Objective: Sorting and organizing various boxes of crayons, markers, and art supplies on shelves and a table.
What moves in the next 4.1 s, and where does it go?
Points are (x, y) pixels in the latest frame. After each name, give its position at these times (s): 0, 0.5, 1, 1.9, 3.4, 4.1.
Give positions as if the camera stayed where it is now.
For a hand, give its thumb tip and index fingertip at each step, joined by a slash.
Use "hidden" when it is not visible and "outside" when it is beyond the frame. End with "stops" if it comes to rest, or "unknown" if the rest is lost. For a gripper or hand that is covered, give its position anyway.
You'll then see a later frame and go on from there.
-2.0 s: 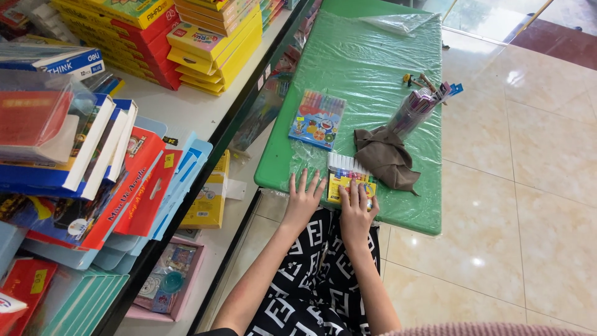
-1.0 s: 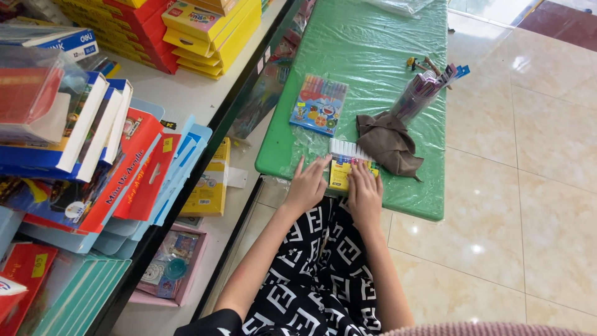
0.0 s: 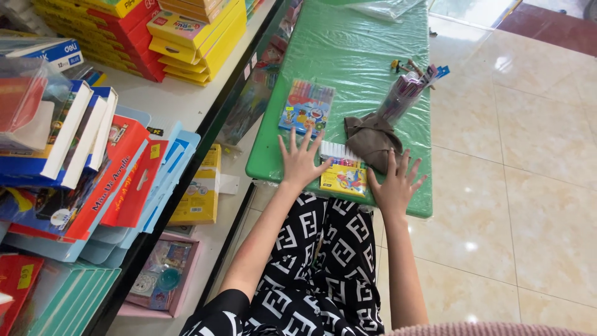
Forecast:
clear cup of pens: (401, 98) (401, 98) (401, 98) (401, 98) (399, 104) (387, 81)
left hand: (331, 160)/(323, 131) (302, 149)/(282, 123) (301, 151)/(279, 126) (294, 160)/(269, 137) (349, 142)/(352, 118) (367, 127)/(365, 90)
right hand: (369, 171)/(392, 151) (385, 170)/(416, 157) (384, 175)/(413, 162) (390, 190)/(417, 177) (383, 124)/(406, 119) (370, 109)/(391, 101)

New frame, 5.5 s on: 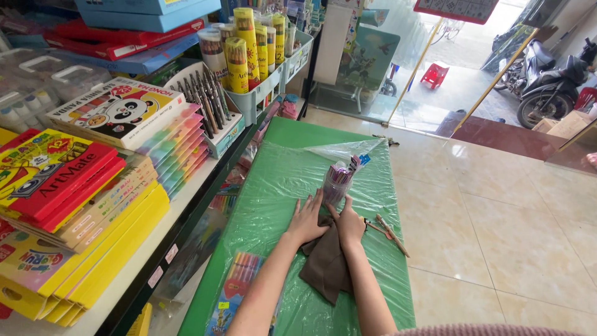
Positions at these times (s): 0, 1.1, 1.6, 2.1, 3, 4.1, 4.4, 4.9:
yellow pack of white markers: outside outside outside outside (252, 327) outside stops
brown cloth: (326, 259) (336, 335) outside outside stops
clear cup of pens: (337, 185) (332, 212) stops
left hand: (329, 228)/(319, 189) (325, 330)/(325, 298) outside outside (228, 320)/(219, 298) unknown
right hand: (328, 206)/(347, 197) (332, 332)/(335, 312) outside outside outside/(274, 333) unknown

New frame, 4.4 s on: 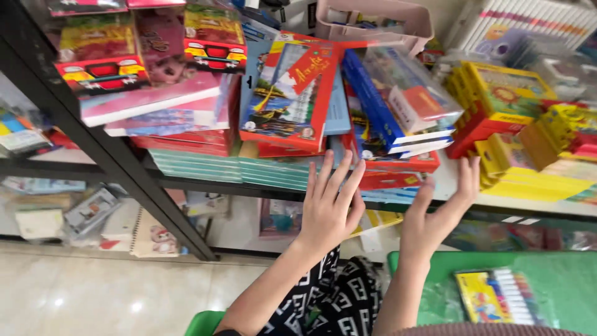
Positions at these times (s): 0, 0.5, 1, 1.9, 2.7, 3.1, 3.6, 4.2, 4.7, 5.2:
stack of blue boxes with clear pouch on top: (399, 98) (399, 98) (402, 94) (417, 113) (430, 168) (444, 210) (537, 307) outside outside (591, 316)
left hand: (354, 191)/(360, 163) (360, 155)/(363, 122) (392, 147)/(382, 120) (404, 186)/(376, 147) (406, 174)/(381, 135) (437, 241)/(397, 168) (504, 327)/(484, 238) outside/(587, 326) outside/(566, 316) outside/(554, 294)
right hand: (426, 180)/(461, 159) (389, 144)/(466, 116) (387, 142)/(457, 105) (401, 162)/(475, 137) (409, 220)/(495, 211) (413, 270)/(512, 282) outside outside outside outside

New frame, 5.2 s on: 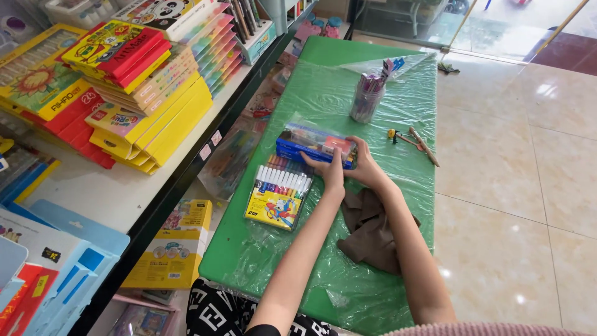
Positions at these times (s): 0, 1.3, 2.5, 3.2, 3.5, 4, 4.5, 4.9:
stack of blue boxes with clear pouch on top: (315, 147) (306, 141) (292, 174) stops
red acrylic paint box with sailboat picture: outside outside outside outside outside outside (14, 249) (53, 236)
left hand: (338, 148)/(301, 152) (304, 163)/(279, 134) outside outside outside outside outside outside
right hand: (338, 171)/(350, 136) (319, 165)/(336, 127) (14, 331)/outside outside outside outside outside/(51, 286) outside/(101, 262)

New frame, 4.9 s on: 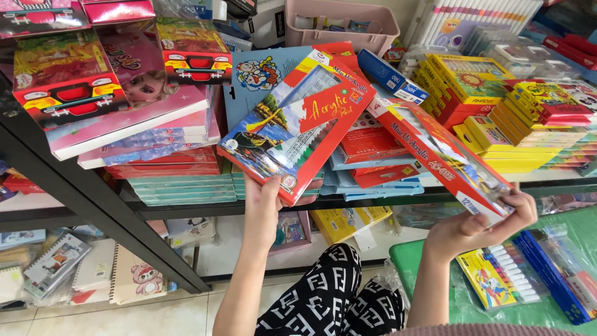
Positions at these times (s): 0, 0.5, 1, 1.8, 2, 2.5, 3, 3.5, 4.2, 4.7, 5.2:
red acrylic paint box with sailboat picture: (440, 157) (456, 163) (456, 157) (369, 151) (361, 151) (345, 141) (338, 147) (410, 174) (549, 276) outside outside
red acrylic paint box with sailboat picture: (298, 124) (293, 137) (291, 145) (304, 151) (308, 159) (289, 149) (290, 152) (364, 158) (516, 238) (539, 304) (525, 311)
left hand: (277, 176)/(263, 147) (264, 185)/(262, 161) (274, 196)/(263, 172) (333, 215)/(325, 195) (321, 214)/(337, 203) (321, 206)/(320, 188) (319, 210)/(319, 191) (366, 235)/(369, 212) (467, 311)/(475, 293) outside/(486, 322) (489, 335)/(484, 314)
right hand: (485, 221)/(505, 200) (508, 229)/(526, 205) (484, 228)/(514, 209) (346, 227)/(405, 203) (340, 218)/(400, 207) (399, 199)/(414, 170) (364, 209)/(386, 161) (433, 211)/(455, 180) (553, 319)/(588, 306) outside outside

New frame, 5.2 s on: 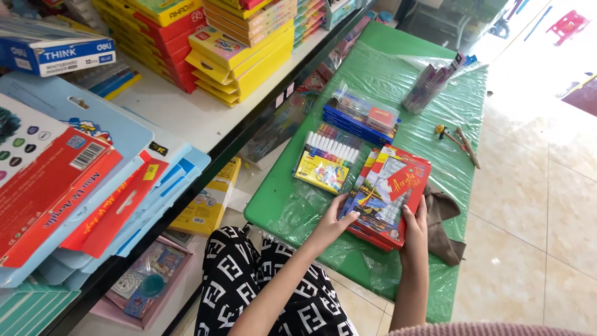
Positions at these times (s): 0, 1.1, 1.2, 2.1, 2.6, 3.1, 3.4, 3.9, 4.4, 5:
red acrylic paint box with sailboat picture: (389, 193) (378, 185) (378, 187) (253, 315) stops
red and white acrylic paint box with plant picture: (28, 163) (28, 163) (28, 163) (28, 163) (28, 163) outside (24, 126) (48, 172) (72, 173) (115, 178)
left hand: (357, 213)/(349, 195) (355, 209)/(344, 186) (354, 209)/(344, 186) (165, 236)/(112, 211) (1, 289)/outside outside (7, 276)/outside (53, 266)/(62, 217) (88, 259)/(67, 226) (114, 272)/(90, 242)
right hand: (406, 207)/(416, 189) (388, 206)/(407, 192) (387, 208)/(409, 192) (191, 208)/(198, 169) (1, 234)/outside (21, 221)/(32, 173) (74, 169)/(83, 145) (94, 256)/(89, 229) (120, 298)/(114, 233) (165, 214)/(161, 180)

